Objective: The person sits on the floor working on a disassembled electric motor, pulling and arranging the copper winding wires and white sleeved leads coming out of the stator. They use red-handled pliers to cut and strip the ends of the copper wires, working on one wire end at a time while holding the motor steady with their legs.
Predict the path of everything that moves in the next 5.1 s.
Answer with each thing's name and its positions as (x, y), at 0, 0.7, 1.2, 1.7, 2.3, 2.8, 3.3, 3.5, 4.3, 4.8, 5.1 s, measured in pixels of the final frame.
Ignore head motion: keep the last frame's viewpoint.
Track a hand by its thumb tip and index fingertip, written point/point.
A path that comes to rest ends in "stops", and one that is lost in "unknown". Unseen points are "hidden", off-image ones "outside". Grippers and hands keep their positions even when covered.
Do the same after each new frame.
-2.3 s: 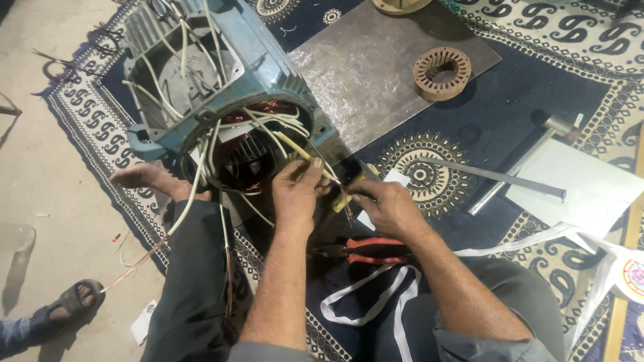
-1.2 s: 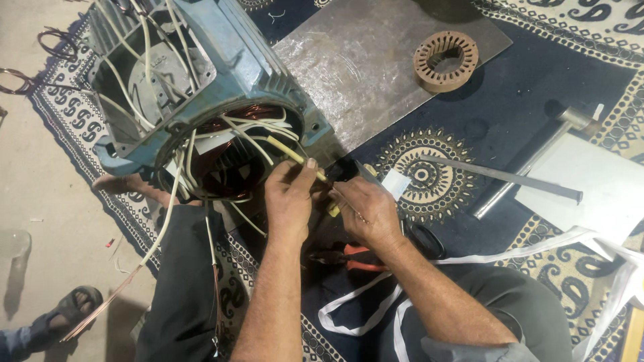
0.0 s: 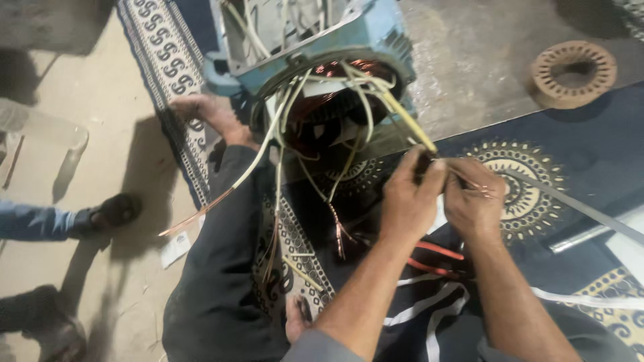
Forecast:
yellow-sleeved lead with twisted copper end: (423, 138) (439, 131) (420, 130) (410, 136) (406, 131) (406, 130) (406, 131) (406, 130) (397, 146) stops
left hand: (439, 167)/(428, 151) (424, 176)/(401, 141) (435, 123)/(425, 131) (424, 135)/(418, 148) (415, 126)/(415, 134) (416, 122)/(426, 124) (416, 126)/(416, 124) (426, 137)/(411, 144) (421, 153)/(419, 170) (424, 149)/(423, 170) (426, 150)/(426, 168)
right hand: (449, 169)/(443, 161) (455, 165)/(455, 166) (443, 177)/(442, 169) (429, 173)/(431, 164) (430, 170)/(431, 158) (429, 170)/(431, 164) (427, 169)/(429, 160) (433, 174)/(432, 165) (439, 165)/(424, 179) (461, 199)/(441, 170) (433, 182)/(437, 170)

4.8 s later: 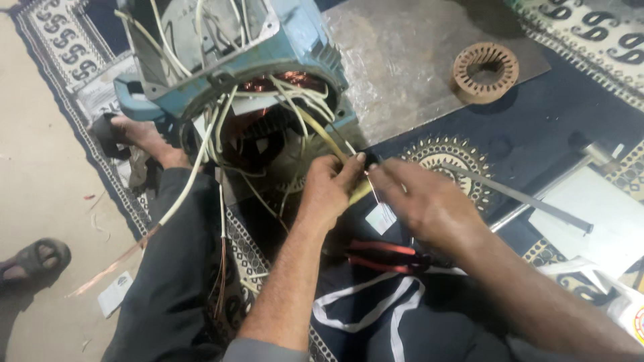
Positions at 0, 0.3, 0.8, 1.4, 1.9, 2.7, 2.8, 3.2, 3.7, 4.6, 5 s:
red-handled pliers: (364, 253) (364, 253) (364, 253) (364, 253) (364, 253) (364, 253) (364, 253) (364, 253) (364, 253) (367, 250) (402, 214)
left hand: (363, 154)/(365, 174) (366, 154)/(368, 171) (363, 156)/(363, 172) (362, 157)/(360, 175) (361, 157)/(360, 175) (357, 162)/(353, 178) stops
right hand: (401, 197)/(379, 173) (375, 185)/(377, 172) (424, 176)/(430, 163) (410, 203)/(384, 171) (413, 177)/(391, 161) (369, 188)/(365, 187) (382, 189)/(377, 184) (389, 206)/(379, 183) (385, 186)/(375, 191) (372, 258)/(364, 240) (400, 230)/(404, 228)

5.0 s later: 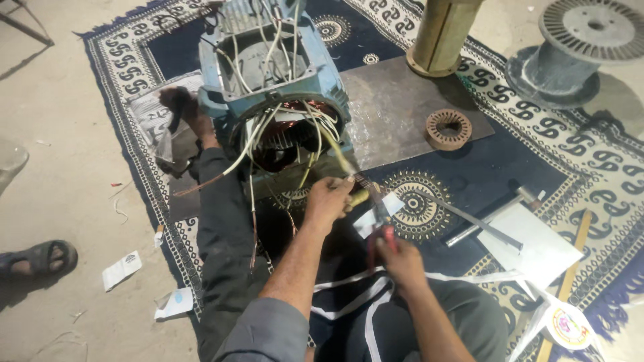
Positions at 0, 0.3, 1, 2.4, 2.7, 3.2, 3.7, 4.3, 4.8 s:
red-handled pliers: (382, 227) (411, 221) (435, 218) (414, 230) (395, 224) (384, 229) (388, 226) (395, 215) (388, 227)
left hand: (351, 178)/(349, 188) (354, 169)/(356, 185) (366, 169)/(375, 180) (359, 179)/(368, 192) (356, 180)/(364, 194) (353, 181)/(358, 195) (354, 177)/(360, 192) stops
right hand: (379, 241)/(383, 242) (403, 248)/(401, 238) (449, 256)/(441, 229) (432, 256)/(429, 249) (405, 246)/(400, 238) (395, 249)/(392, 253) (399, 262)/(415, 218) (412, 239)/(420, 215) (398, 271)/(412, 212)

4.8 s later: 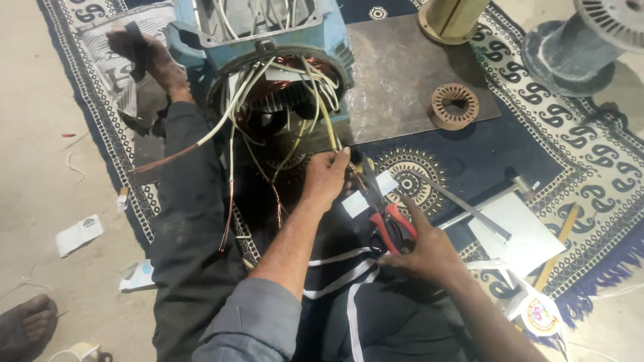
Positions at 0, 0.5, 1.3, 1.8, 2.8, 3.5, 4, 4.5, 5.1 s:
red-handled pliers: (383, 213) (392, 203) (386, 205) (378, 216) (394, 195) (390, 212) (381, 215) (377, 229) (376, 197)
left hand: (348, 150)/(352, 169) (342, 149)/(345, 169) (345, 148)/(346, 167) (344, 153)/(343, 172) (347, 148)/(344, 168) (331, 147)/(355, 155) (340, 145)/(355, 151) (351, 163)/(362, 163) (339, 184)/(351, 190)
right hand: (387, 257)/(407, 196) (401, 232)/(414, 208) (403, 245)/(412, 197) (396, 232)/(390, 223) (406, 223)/(421, 203) (399, 232)/(397, 235) (387, 237)/(390, 233) (386, 256)/(378, 263) (389, 220)/(389, 213)

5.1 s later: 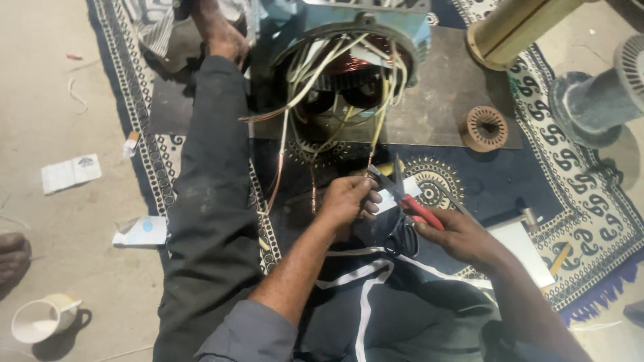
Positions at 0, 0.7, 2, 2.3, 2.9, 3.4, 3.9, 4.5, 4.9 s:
red-handled pliers: (404, 201) (397, 187) (389, 198) (386, 198) (351, 191) (331, 188) (315, 187) (348, 205) (395, 209)
yellow-sleeved lead with twisted copper end: (375, 139) (376, 142) (375, 151) (379, 152) (363, 149) (358, 146) (360, 147) (371, 142) (371, 142)
left hand: (368, 180)/(377, 188) (369, 179)/(377, 190) (365, 182)/(368, 193) (368, 184)/(370, 194) (341, 184)/(342, 194) (324, 183)/(323, 192) (321, 183)/(323, 190) (320, 197)/(316, 198) (334, 259)/(325, 259)
right hand: (416, 226)/(411, 219) (415, 214)/(405, 204) (390, 230)/(397, 219) (387, 226)/(397, 221) (360, 215)/(365, 202) (337, 214)/(349, 204) (334, 219)/(338, 206) (361, 227)/(366, 232) (393, 228)/(393, 231)

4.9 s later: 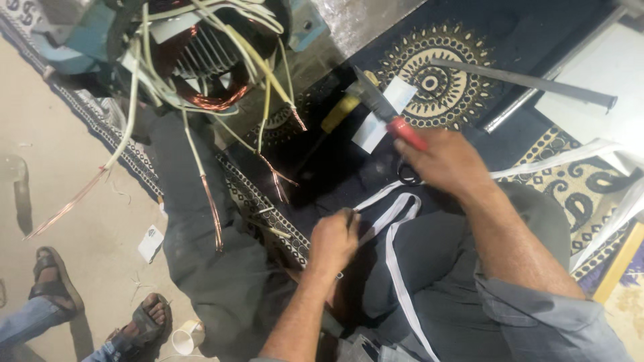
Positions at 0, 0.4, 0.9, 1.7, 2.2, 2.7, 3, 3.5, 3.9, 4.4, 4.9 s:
red-handled pliers: (394, 123) (386, 132) (362, 156) (324, 156) (321, 148) (332, 153) (330, 159) (324, 166) (313, 170) (349, 168) (356, 155)
left hand: (356, 210)/(352, 212) (309, 186)/(303, 180) (279, 175)/(290, 172) (302, 164)/(311, 161) (295, 167)/(309, 164) (286, 169)/(298, 162) (284, 169)/(299, 166) (279, 177)/(288, 174) (280, 178)/(289, 176) (267, 177)/(268, 168) (287, 183)/(286, 178)
right hand: (399, 147)/(410, 146) (392, 151)/(410, 143) (373, 176)/(378, 167) (335, 174)/(337, 163) (328, 168)/(336, 156) (338, 177)/(354, 170) (332, 183)/(353, 176) (342, 187)/(350, 171) (326, 188)/(345, 170) (357, 185)/(386, 181) (353, 177)/(348, 176)

